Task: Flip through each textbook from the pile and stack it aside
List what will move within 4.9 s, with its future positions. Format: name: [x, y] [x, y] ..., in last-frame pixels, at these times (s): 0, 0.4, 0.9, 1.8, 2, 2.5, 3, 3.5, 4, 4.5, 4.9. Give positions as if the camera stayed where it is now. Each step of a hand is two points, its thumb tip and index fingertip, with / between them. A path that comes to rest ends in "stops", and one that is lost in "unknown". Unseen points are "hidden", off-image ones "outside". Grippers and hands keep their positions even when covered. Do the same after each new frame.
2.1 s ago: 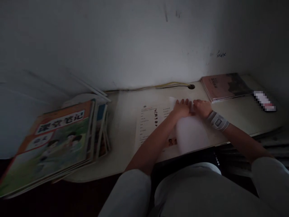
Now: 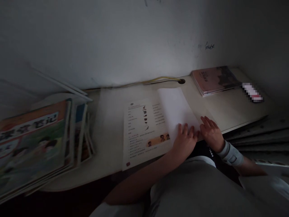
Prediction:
white illustrated encyclopedia textbook: [163, 125] [164, 125] [165, 125] [166, 123] stops
left hand: [194, 138]/[198, 132] [196, 135]/[199, 128] [206, 137]/[207, 127] [179, 117]/[177, 110] [186, 113]/[181, 103] [171, 100]/[167, 95] [173, 106]/[171, 95] [178, 110]/[176, 99] [180, 110]/[177, 99] [181, 110]/[177, 100] [175, 107]/[170, 101]
right hand: [202, 127]/[201, 129] [201, 127]/[201, 129] [204, 118]/[202, 110] [192, 114]/[192, 103] [192, 114]/[193, 103] [177, 147]/[170, 122] [188, 137]/[179, 129] [197, 129]/[190, 123] [186, 138]/[178, 132] [185, 138]/[179, 128] [164, 101]/[163, 96]

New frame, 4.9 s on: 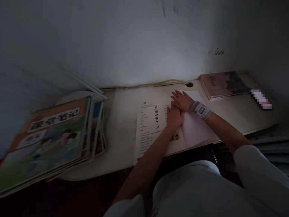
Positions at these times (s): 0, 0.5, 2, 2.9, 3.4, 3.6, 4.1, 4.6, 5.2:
left hand: [182, 109]/[178, 103] [186, 111]/[179, 103] [184, 111]/[179, 102] [186, 110]/[180, 102] [185, 110]/[180, 102] [185, 110]/[180, 102] [185, 110]/[180, 102] [184, 110]/[180, 100] [190, 116]/[189, 108]
right hand: [172, 102]/[171, 98] [174, 101]/[174, 97] [192, 148]/[189, 131] [216, 120]/[216, 110] [209, 140]/[205, 134] [209, 140]/[206, 138] [206, 137]/[207, 138] [206, 135]/[205, 136] [220, 123]/[218, 115]

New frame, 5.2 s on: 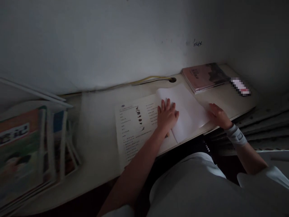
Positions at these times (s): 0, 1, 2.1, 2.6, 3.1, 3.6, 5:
white illustrated encyclopedia textbook: [163, 121] [165, 121] [165, 120] [166, 121] [144, 121] [141, 134] [139, 134]
left hand: [177, 113]/[175, 105] [198, 132]/[194, 120] [177, 106]/[169, 99] [192, 125]/[184, 112] [134, 111]/[150, 107] [105, 142]/[119, 134] [92, 163]/[98, 155]
right hand: [207, 115]/[204, 108] [209, 114]/[207, 115] [186, 113]/[186, 104] [199, 114]/[201, 99] [163, 158]/[146, 131] [143, 136]/[143, 119] [157, 159]/[150, 146]

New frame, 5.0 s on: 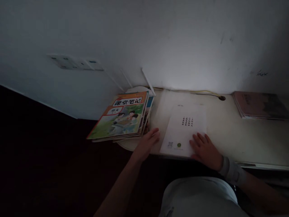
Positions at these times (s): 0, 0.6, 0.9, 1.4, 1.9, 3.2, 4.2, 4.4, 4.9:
white illustrated encyclopedia textbook: [186, 129] [185, 128] [187, 129] [237, 130] [226, 134] [225, 133] [224, 131] [224, 132] [227, 133]
clear plastic book cover: [163, 118] [164, 118] [166, 118] [209, 125] [180, 121] [177, 120] stops
left hand: [159, 133]/[160, 130] [166, 130]/[165, 133] [170, 126]/[167, 129] [227, 107]/[219, 111] [173, 109]/[171, 113] [205, 139]/[206, 132] [211, 149]/[211, 133] [213, 165]/[217, 142] [215, 165]/[216, 141]
right hand: [191, 157]/[190, 143] [189, 162]/[188, 145] [191, 158]/[191, 140] [247, 114]/[242, 102] [242, 132]/[239, 123] [244, 132]/[244, 123] [211, 130]/[207, 116] [214, 128]/[210, 114] [224, 117]/[220, 101]

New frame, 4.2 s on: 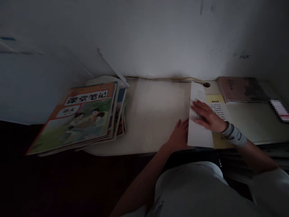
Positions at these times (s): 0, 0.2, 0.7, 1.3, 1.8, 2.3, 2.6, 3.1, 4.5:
white illustrated encyclopedia textbook: [209, 119] [209, 120] [211, 122] [207, 120] [210, 119] [212, 118] [212, 117] [212, 119] [201, 122]
left hand: [196, 139]/[196, 123] [200, 154]/[202, 131] [201, 153]/[201, 130] [189, 125]/[186, 128] [196, 116]/[200, 118] [205, 115]/[209, 119] [209, 118]/[211, 118] [203, 120]/[200, 126] [178, 123]/[173, 113]
right hand: [195, 121]/[190, 106] [198, 119]/[194, 104] [207, 106]/[203, 89] [187, 118]/[184, 105] [198, 112]/[196, 94] [212, 110]/[208, 93] [210, 111]/[206, 95] unknown

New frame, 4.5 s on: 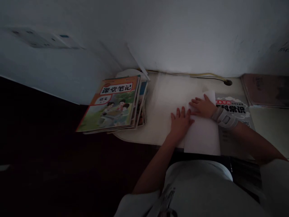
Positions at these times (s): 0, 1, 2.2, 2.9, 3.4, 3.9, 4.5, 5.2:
left hand: [192, 121]/[189, 110] [187, 122]/[187, 114] [181, 135]/[180, 127] [177, 135]/[179, 137] [183, 133]/[183, 126] [219, 128]/[213, 115] [214, 135]/[214, 122] [217, 139]/[214, 124]
right hand: [190, 114]/[189, 105] [191, 149]/[189, 143] [189, 147]/[188, 139] [190, 142]/[189, 134] [196, 136]/[191, 124] unknown

